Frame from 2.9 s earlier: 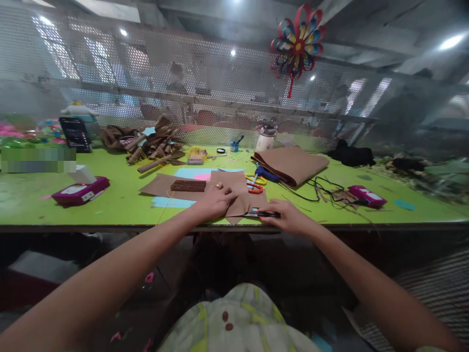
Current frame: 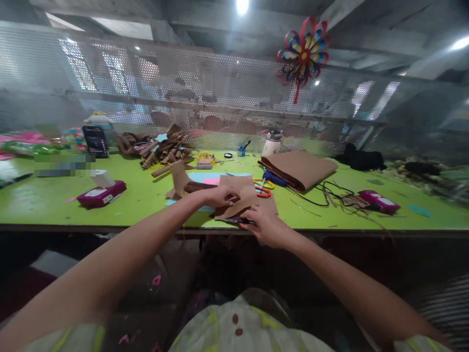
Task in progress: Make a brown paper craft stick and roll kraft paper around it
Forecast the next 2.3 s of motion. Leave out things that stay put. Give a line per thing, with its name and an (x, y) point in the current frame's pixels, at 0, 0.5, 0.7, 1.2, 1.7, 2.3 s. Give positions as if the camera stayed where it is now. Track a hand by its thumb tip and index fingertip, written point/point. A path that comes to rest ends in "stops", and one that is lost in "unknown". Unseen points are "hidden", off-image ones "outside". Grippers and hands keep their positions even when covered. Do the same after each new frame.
orange and black utility knife: (242, 222) (236, 226) (240, 222) (289, 190) (292, 195) (297, 201)
right hand: (243, 226)/(237, 220) (244, 231)/(239, 226) (250, 226)/(243, 220) (286, 191)/(287, 186) (242, 199)/(237, 182) (242, 192)/(240, 189)

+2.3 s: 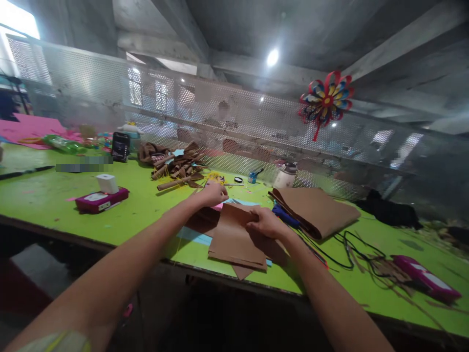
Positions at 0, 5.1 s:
stack of kraft paper sheets: (238, 237) (225, 222)
right hand: (248, 226)/(246, 221) (274, 191)/(272, 186)

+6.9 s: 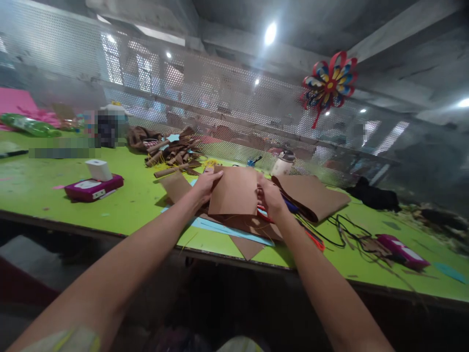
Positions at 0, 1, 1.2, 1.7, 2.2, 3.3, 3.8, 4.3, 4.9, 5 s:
stack of kraft paper sheets: (234, 192) (243, 209) (243, 207) (244, 198) (244, 196) (243, 207) (254, 227) (254, 226) stops
single kraft paper sheet: hidden (308, 250) (319, 256) (258, 269) (247, 240) (258, 266) stops
stack of light blue paper: (220, 228) (213, 189) (213, 188) (209, 189) (207, 188) (216, 187) (226, 184) stops
left hand: (225, 174)/(227, 173) (220, 230)/(231, 230) (222, 224)/(229, 226) (225, 215)/(230, 215) (226, 214)/(230, 214) (222, 215)/(237, 205) (229, 244)/(226, 254) (230, 236)/(240, 227) (234, 231)/(236, 211) (234, 232)/(237, 212)
right hand: (258, 177)/(254, 185) (340, 276)/(329, 264) (350, 284)/(342, 271) (295, 276)/(278, 265) (278, 241)/(269, 241) (266, 239)/(258, 215) (281, 263)/(268, 255) (275, 238)/(273, 246) (276, 237)/(282, 250) (275, 237)/(282, 251)

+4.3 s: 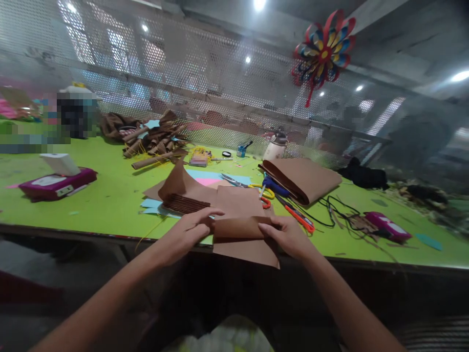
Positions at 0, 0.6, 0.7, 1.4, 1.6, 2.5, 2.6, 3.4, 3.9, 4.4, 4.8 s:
left hand: (213, 227)/(225, 217) (219, 221)/(220, 201) (219, 223)/(221, 202) (221, 223)/(218, 226) (221, 222)/(217, 225) (221, 221)/(217, 224) (221, 220)/(217, 224) (221, 221)/(215, 226) (220, 221)/(214, 227) (227, 226)/(226, 226) (235, 241)/(240, 240)
right hand: (262, 225)/(261, 232) (264, 224)/(270, 236) (263, 224)/(270, 237) (260, 221)/(266, 228) (261, 220)/(265, 226) (262, 221)/(262, 224) (261, 221)/(263, 224) (262, 221)/(264, 225) (263, 221)/(264, 224) (262, 221)/(264, 222) (262, 219)/(259, 211)

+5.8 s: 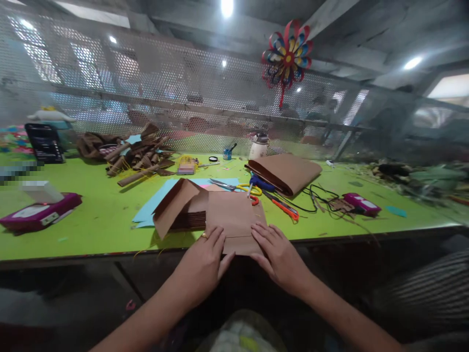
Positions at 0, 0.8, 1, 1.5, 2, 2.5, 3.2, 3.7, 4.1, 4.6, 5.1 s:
orange and black utility knife: (284, 207) (284, 207) (284, 207) (284, 207) (284, 207) (277, 201) (273, 214) (280, 223) (282, 231) (287, 239) (284, 238)
bundle of brown paper sticks: (189, 221) (193, 222) (193, 222) (182, 218) (171, 213) stops
long kraft paper strip: (177, 202) (177, 202) (177, 202) (142, 195) (165, 196) stops
left hand: (229, 253)/(228, 235) (211, 239)/(218, 225) (192, 226)/(199, 213) (198, 192)/(199, 191) (237, 202)/(226, 209) (227, 218)/(232, 217) (228, 223)/(228, 221) (233, 219)/(227, 223) (240, 224)/(245, 219) stops
right hand: (253, 254)/(248, 232) (259, 254)/(255, 234) (258, 252)/(254, 235) (255, 248)/(254, 238) (254, 251)/(252, 234) (277, 204)/(281, 202) (283, 219)/(275, 214) (288, 227)/(278, 221) (290, 236)/(279, 228) (299, 244)/(287, 237) (293, 243)/(282, 238)

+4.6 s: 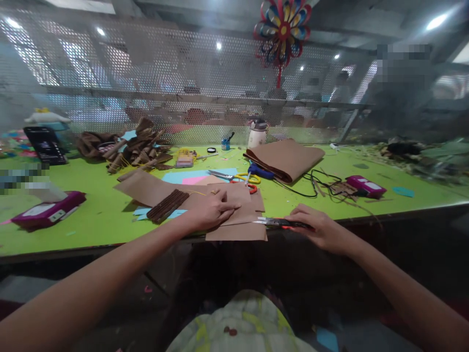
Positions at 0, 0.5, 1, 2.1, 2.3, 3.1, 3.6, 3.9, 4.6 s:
orange and black utility knife: (282, 224) (279, 224) (275, 225) (256, 225) (257, 226) (241, 230) (232, 235) (246, 230) (252, 158)
left hand: (235, 212)/(242, 208) (234, 211)/(241, 208) (233, 212)/(240, 208) (231, 209)/(239, 208) (231, 209)/(240, 208) (231, 211)/(241, 208) (229, 212)/(241, 208) (231, 210)/(240, 208) (224, 204)/(222, 206)
right hand: (294, 228)/(282, 222) (288, 228)/(278, 223) (283, 229)/(275, 225) (263, 228)/(255, 224) (267, 230)/(259, 225) (249, 234)/(240, 230) (242, 237)/(233, 234) (260, 234)/(249, 226) (257, 165)/(257, 159)

